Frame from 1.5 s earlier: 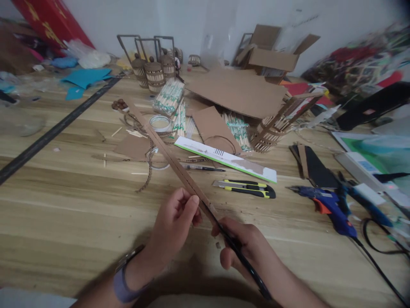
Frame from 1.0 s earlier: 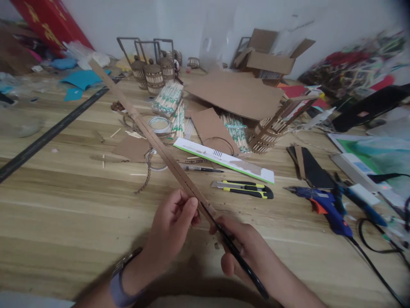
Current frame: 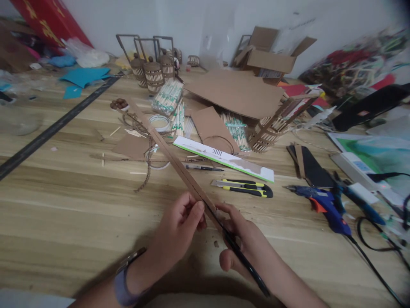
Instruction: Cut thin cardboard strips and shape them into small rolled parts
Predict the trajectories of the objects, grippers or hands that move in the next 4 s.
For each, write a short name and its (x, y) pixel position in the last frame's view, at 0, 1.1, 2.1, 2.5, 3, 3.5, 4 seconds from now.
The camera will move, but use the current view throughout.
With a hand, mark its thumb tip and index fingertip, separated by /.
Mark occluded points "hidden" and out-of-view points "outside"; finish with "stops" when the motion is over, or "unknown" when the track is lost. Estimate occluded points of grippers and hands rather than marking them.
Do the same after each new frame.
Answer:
long cardboard strip: (173, 163) (171, 163) (176, 171) (177, 174) (182, 175) (183, 175) (179, 176)
left hand: (203, 201)/(202, 215) (191, 192)/(191, 207) (195, 197)/(199, 208) (194, 196)/(198, 208) (199, 194)/(201, 203) (204, 195)/(203, 207) (200, 200)/(203, 211)
right hand: (206, 254)/(212, 208) (206, 254)/(207, 210) (205, 268)/(206, 209) (211, 259)/(204, 212) (203, 254)/(207, 213) (204, 251)/(209, 211) (218, 257)/(205, 218)

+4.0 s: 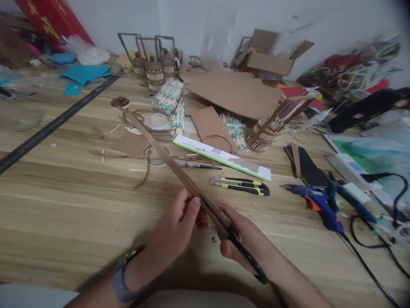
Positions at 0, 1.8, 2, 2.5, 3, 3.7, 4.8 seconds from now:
long cardboard strip: (179, 173) (175, 174) (171, 174) (171, 174) (171, 174) (174, 176) (167, 173)
left hand: (199, 196)/(202, 207) (192, 192)/(191, 210) (189, 191)/(190, 209) (190, 194)/(191, 213) (190, 194)/(191, 212) (196, 199)/(195, 216) (188, 195)/(190, 212)

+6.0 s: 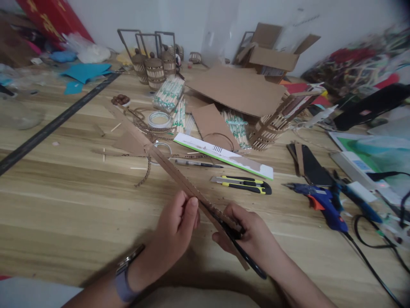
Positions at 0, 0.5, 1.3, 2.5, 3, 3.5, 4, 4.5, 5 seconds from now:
long cardboard strip: (180, 181) (183, 184) (186, 185) (195, 198) (196, 198) (198, 200) (197, 201) (202, 206) (205, 209)
left hand: (194, 199)/(193, 216) (197, 201)/(196, 218) (202, 207)/(200, 224) (198, 203)/(198, 214) (198, 202)/(198, 214) (202, 207)/(201, 221) (194, 200)/(195, 210) (200, 206)/(203, 211) (200, 203)/(199, 214)

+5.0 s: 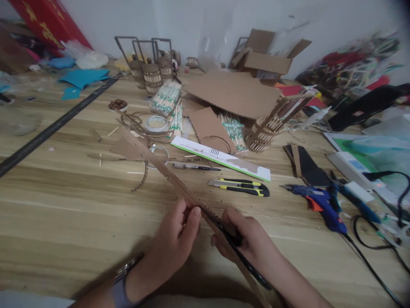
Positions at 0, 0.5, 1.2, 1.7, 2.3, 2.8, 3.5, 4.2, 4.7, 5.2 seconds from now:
long cardboard strip: (202, 213) (203, 214) (203, 215) (204, 217) (207, 220) (207, 219) (209, 222) stops
left hand: (197, 208)/(197, 218) (200, 210)/(199, 220) (196, 209)/(194, 224) (197, 209)/(195, 224) (202, 217)/(200, 232) (197, 206)/(196, 218) (202, 212)/(201, 221) (199, 211)/(201, 218) (200, 212)/(203, 218) (196, 209)/(195, 220)
right hand: (217, 239)/(232, 237) (218, 237)/(231, 235) (221, 247)/(233, 238) (215, 246)/(230, 238) (218, 245)/(231, 237) (219, 240)/(234, 239) stops

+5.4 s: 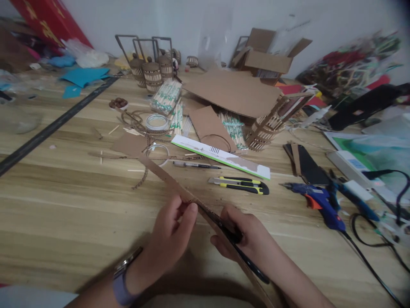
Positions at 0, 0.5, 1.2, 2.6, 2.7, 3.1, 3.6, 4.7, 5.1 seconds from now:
black-handled scissors: (233, 238) (233, 239) (234, 239) (232, 237) (231, 235) (230, 235) (229, 233) (226, 232) (231, 225)
long cardboard strip: (209, 221) (212, 224) (214, 226) (218, 231) (217, 230) (217, 231) (219, 233) (220, 238) (217, 220)
left hand: (193, 203)/(191, 214) (198, 206)/(196, 216) (201, 208)/(199, 218) (199, 205)/(196, 216) (200, 204)/(196, 216) (200, 203)/(197, 214) (202, 206)/(199, 217) (204, 207)/(205, 212) (193, 191)/(190, 203)
right hand: (219, 240)/(232, 234) (214, 237)/(232, 236) (215, 235)/(231, 235) (209, 234)/(227, 232) (207, 233)/(228, 232) (205, 231)/(226, 232) (207, 232)/(224, 229) (201, 230)/(220, 227) (207, 219)/(222, 214)

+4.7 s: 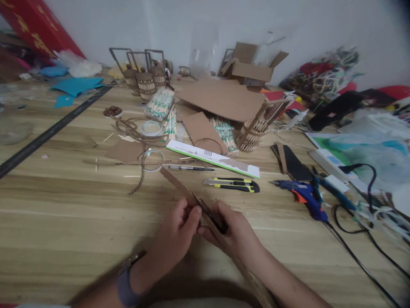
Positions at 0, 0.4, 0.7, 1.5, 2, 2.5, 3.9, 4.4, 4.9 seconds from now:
black-handled scissors: (220, 227) (224, 220) (240, 209) (241, 222) (236, 226) (240, 230) (287, 221) stops
long cardboard strip: (216, 234) (212, 218) (207, 211) (190, 197) (190, 197) (190, 197) (190, 197) (190, 197) (193, 188)
narrow cardboard strip: hidden (257, 258) (254, 256) (252, 268) (110, 108) (181, 188) (213, 174) (211, 175) (222, 170)
left hand: (199, 206)/(201, 211) (189, 191)/(186, 203) (176, 164)/(176, 170) (226, 188)/(229, 195) (118, 88)/(127, 89) (201, 180)/(200, 194) (180, 167)/(186, 163) (178, 274)/(183, 274) outside/(216, 264)
right hand: (198, 229)/(215, 225) (203, 218)/(216, 212) (229, 200)/(223, 193) (248, 204)/(209, 190) (240, 214)/(207, 187) (210, 229)/(213, 205) (209, 202)/(213, 214) (209, 203)/(216, 214) (217, 197)/(220, 207)

